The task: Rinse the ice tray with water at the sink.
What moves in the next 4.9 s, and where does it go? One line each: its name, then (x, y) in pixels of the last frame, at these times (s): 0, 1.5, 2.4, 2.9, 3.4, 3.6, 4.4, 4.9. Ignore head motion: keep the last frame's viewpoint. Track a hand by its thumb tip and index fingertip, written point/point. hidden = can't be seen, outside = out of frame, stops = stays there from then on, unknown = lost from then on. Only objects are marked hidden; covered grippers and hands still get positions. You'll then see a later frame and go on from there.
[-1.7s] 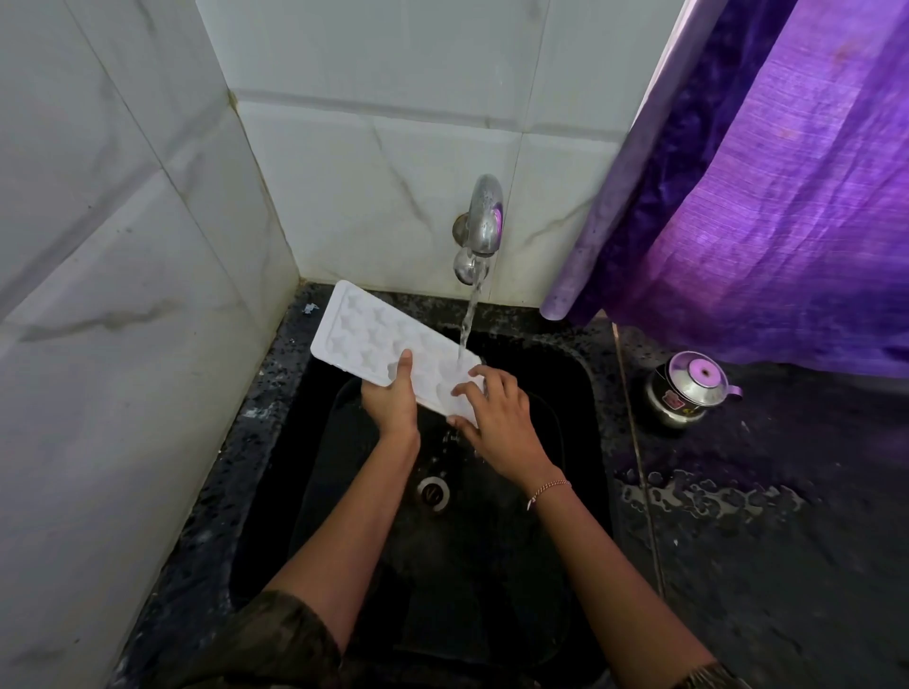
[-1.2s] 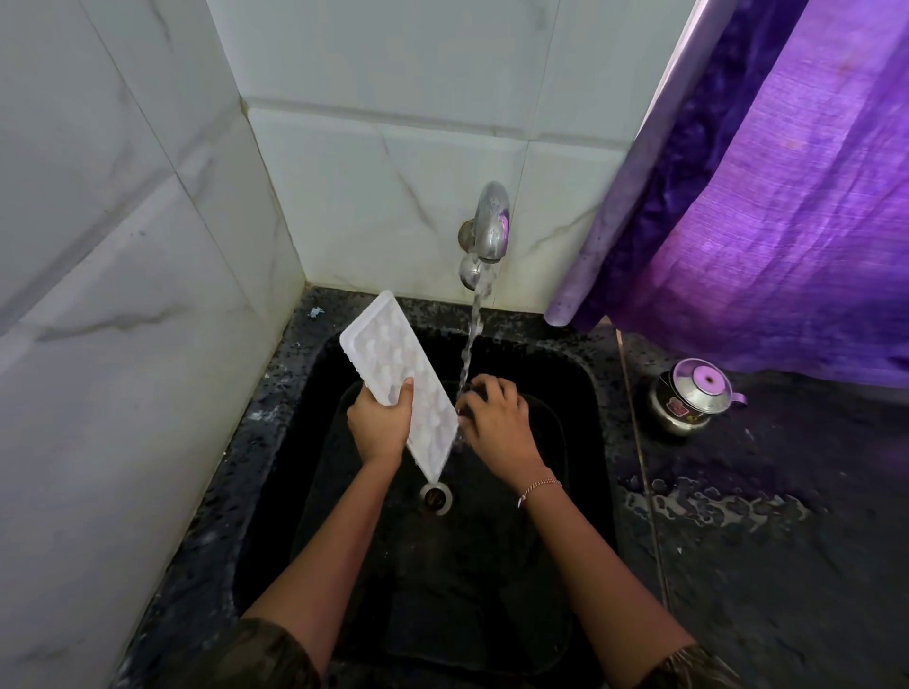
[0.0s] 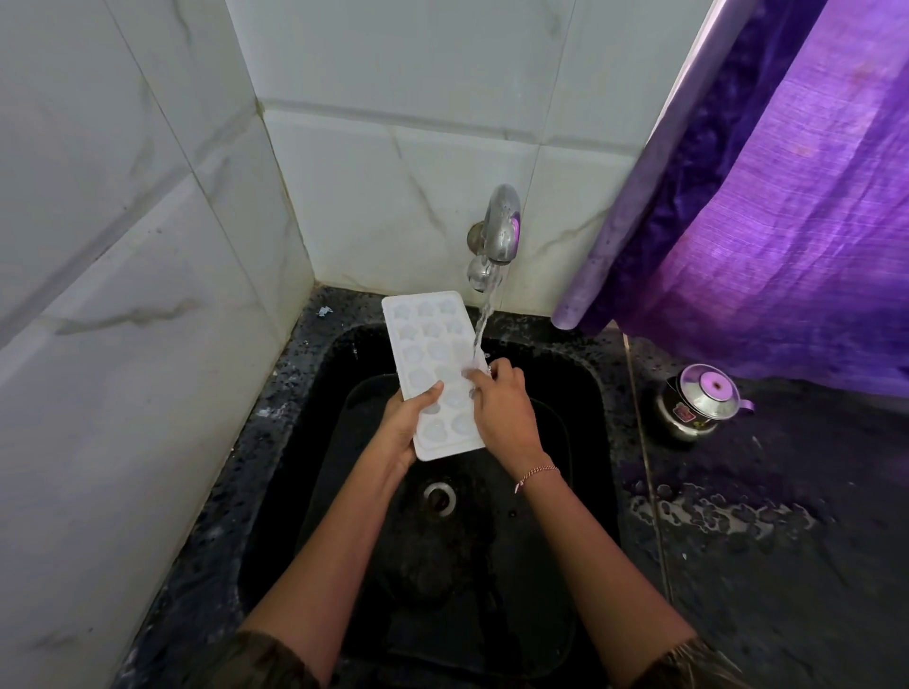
white ice tray: (439, 375) (496, 385) (482, 401) (463, 400) (446, 400) (449, 397) (426, 435) (402, 437)
left hand: (444, 389)/(442, 382) (491, 411)/(492, 395) (477, 429)/(472, 406) (457, 430)/(453, 406) (445, 429)/(436, 405) (448, 428)/(439, 403) (428, 425)/(409, 399) (404, 434)/(386, 409)
right hand: (480, 386)/(471, 366) (495, 408)/(480, 383) (474, 385)/(472, 376) (462, 390)/(466, 384) (460, 388)/(474, 381) (465, 386)/(482, 374) (454, 417)/(460, 408) (465, 431)/(472, 417)

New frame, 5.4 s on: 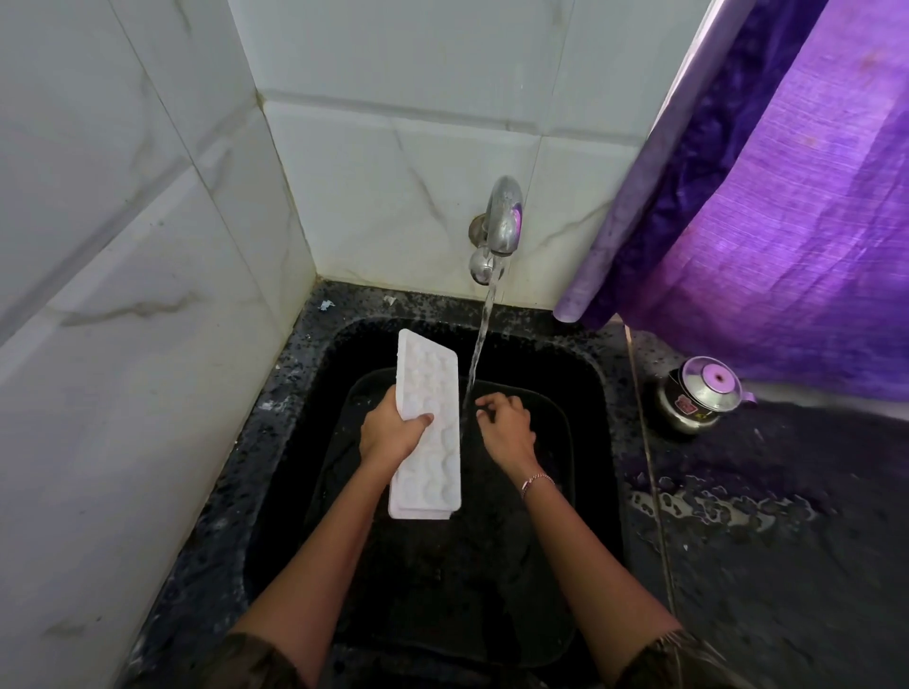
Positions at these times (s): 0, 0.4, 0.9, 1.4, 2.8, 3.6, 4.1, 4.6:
white ice tray: (428, 425) (451, 426) (463, 426) (474, 418) (481, 443) (474, 439) (474, 440) (463, 430)
left hand: (431, 412)/(416, 390) (452, 409)/(443, 390) (466, 411)/(459, 391) (473, 403)/(469, 384) (474, 419)/(482, 400) (465, 416)/(471, 395) (463, 416)/(469, 397) (453, 411)/(456, 393)
right hand: (482, 409)/(479, 401) (499, 396)/(481, 377) (506, 393)/(494, 374) (486, 384)/(484, 373) (452, 381)/(474, 360) (467, 376)/(489, 368) (473, 375)/(487, 370) (492, 368)/(495, 361)

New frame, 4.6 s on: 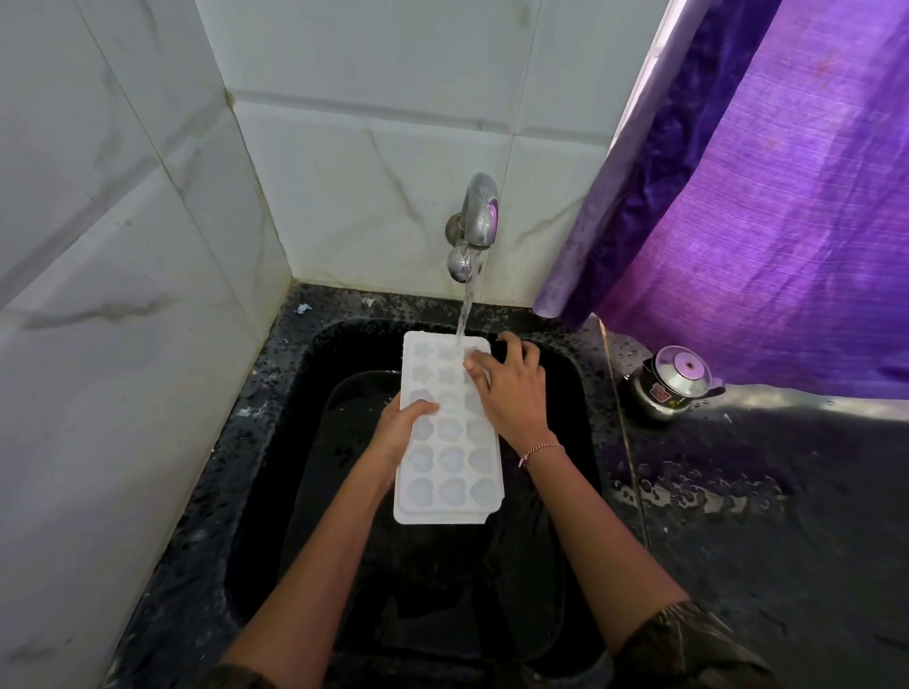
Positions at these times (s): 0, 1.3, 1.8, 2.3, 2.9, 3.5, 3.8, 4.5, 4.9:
white ice tray: (447, 426) (436, 380) (416, 374) (406, 415) (463, 381) (411, 373) (406, 377) (415, 405) (422, 414)
left hand: (436, 407)/(439, 390) (392, 360)/(424, 370) (366, 385)/(391, 385) (306, 397)/(366, 407) (390, 363)/(412, 378) (306, 356)/(353, 378) (331, 377)/(334, 358) (350, 394)/(361, 392) (352, 400)/(367, 399)
right hand: (474, 363)/(476, 357) (442, 442)/(434, 395) (479, 400)/(479, 389) (480, 404)/(478, 381) (543, 375)/(548, 357) (497, 368)/(492, 361) (489, 380)/(479, 371) (462, 244)/(478, 258) (466, 256)/(453, 264)

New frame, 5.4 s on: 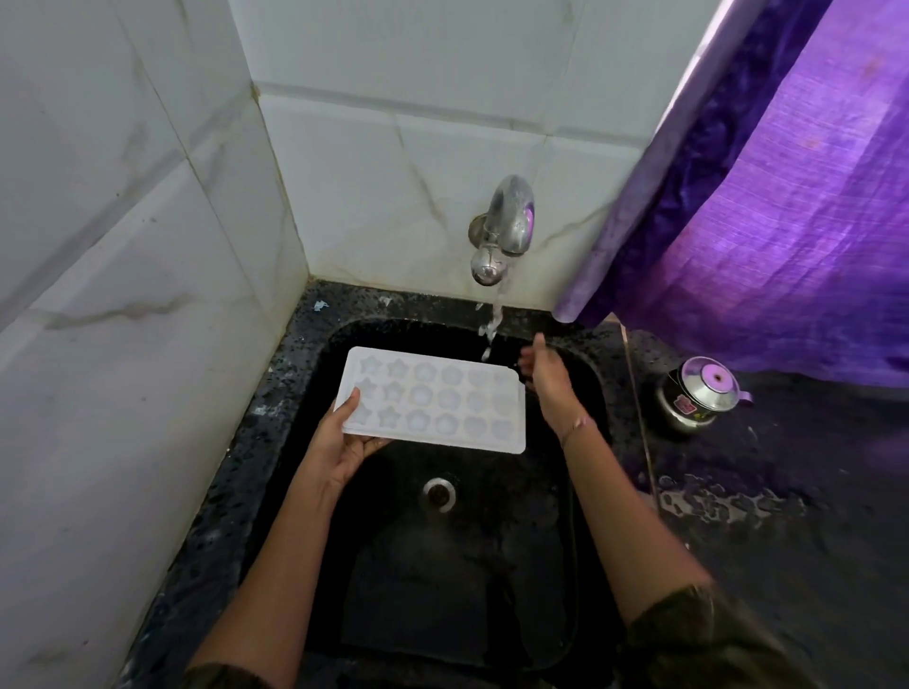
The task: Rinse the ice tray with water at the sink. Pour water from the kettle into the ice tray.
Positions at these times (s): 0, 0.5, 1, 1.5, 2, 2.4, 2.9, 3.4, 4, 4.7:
white ice tray: (432, 399) (449, 413) (457, 414) (454, 427) (457, 452) (496, 480) (605, 489) (717, 499) (737, 487) (739, 485)
left hand: (362, 390)/(375, 387) (381, 395)/(390, 391) (365, 408)/(364, 400) (357, 435)/(365, 424) (361, 452)/(365, 440) (401, 470)/(402, 453) (506, 475)/(501, 461) (619, 486)/(611, 477) (640, 479)/(631, 472) (674, 379)/(643, 378)
right hand: (532, 342)/(509, 363) (538, 432)/(524, 423) (548, 431)/(548, 420) (562, 438)/(554, 435) (568, 470)/(561, 464) (594, 494)/(592, 478) (690, 506)/(684, 494) (794, 512)/(788, 501) (808, 494)/(804, 485) (768, 383)/(748, 404)

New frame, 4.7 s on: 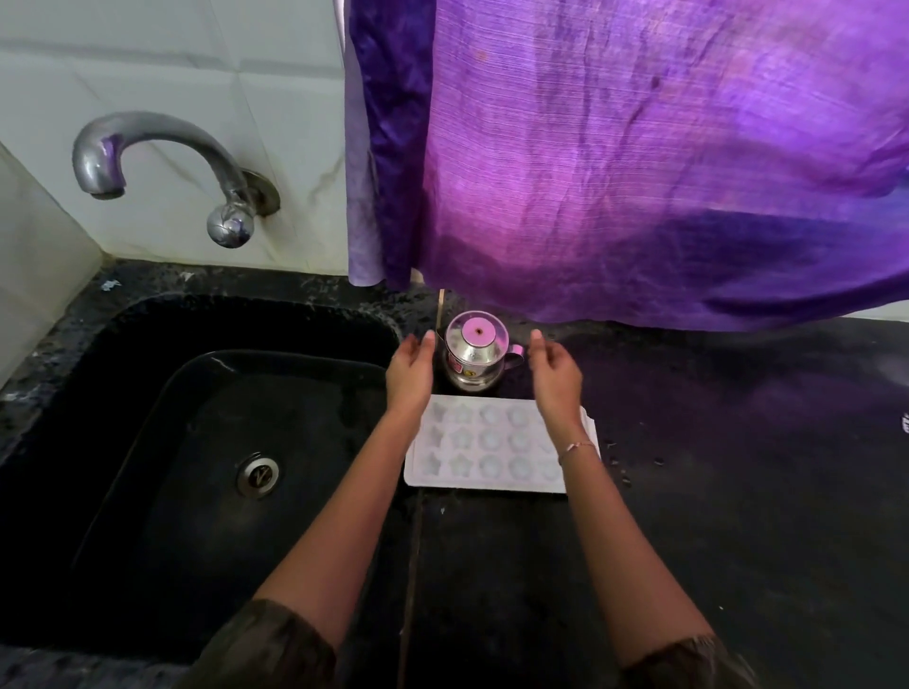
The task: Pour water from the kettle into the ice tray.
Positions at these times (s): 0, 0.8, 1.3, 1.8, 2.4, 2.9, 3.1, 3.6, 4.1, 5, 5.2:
small steel kettle with handle: (476, 351) (488, 341) (503, 357) (497, 392) (496, 389) (507, 388) (519, 387) (530, 400) (530, 401) (562, 396) (563, 400)
left hand: (434, 335)/(423, 338) (452, 313)/(463, 323) (464, 330)/(484, 343) (412, 423)/(404, 418) (407, 431)/(411, 420) stops
right hand: (532, 333)/(523, 358) (505, 316)/(524, 341) (525, 329)/(547, 359) (512, 353)/(547, 383) (501, 350)/(540, 379) (523, 346)/(557, 377) (538, 344)/(570, 376) (543, 358)/(578, 390) (540, 363)/(579, 394) (582, 357)/(612, 392) (579, 359)/(613, 393)

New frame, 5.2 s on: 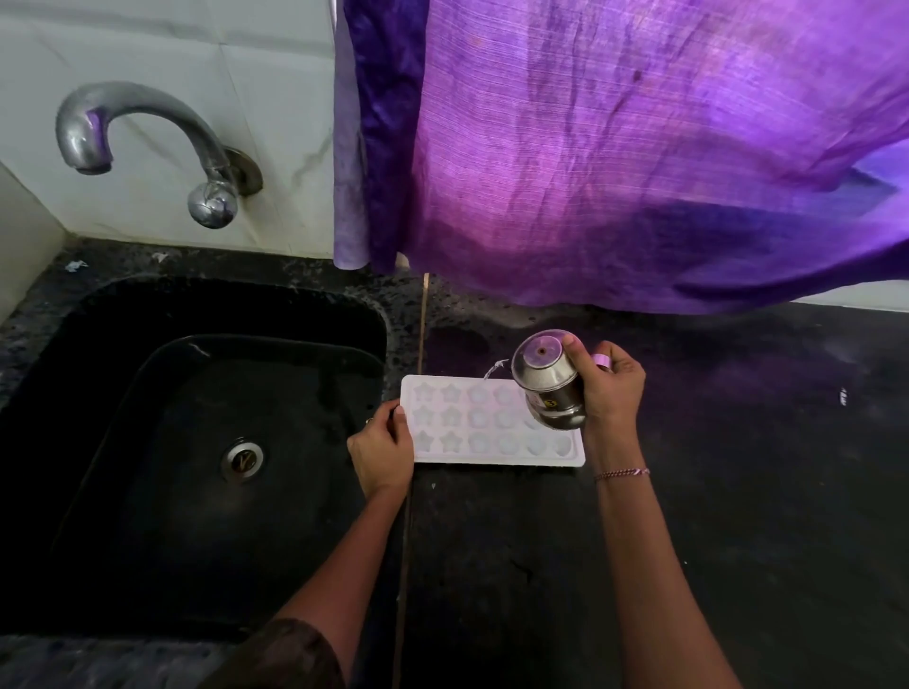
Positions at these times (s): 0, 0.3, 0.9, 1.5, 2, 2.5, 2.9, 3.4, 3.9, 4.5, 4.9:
small steel kettle with handle: (550, 378) (557, 381) (583, 383) (590, 384) (592, 375) (613, 375) (617, 383) (619, 386) (641, 385) (638, 394) (642, 397)
right hand: (565, 340)/(596, 371) (567, 341)/(603, 373) (600, 344)/(638, 375) (605, 347)/(641, 379) (603, 339)/(639, 369) (634, 339)/(669, 372) (630, 345)/(667, 380) (627, 348)/(660, 381) (665, 348)/(701, 384) (656, 355)/(695, 393) (655, 359)/(689, 392)

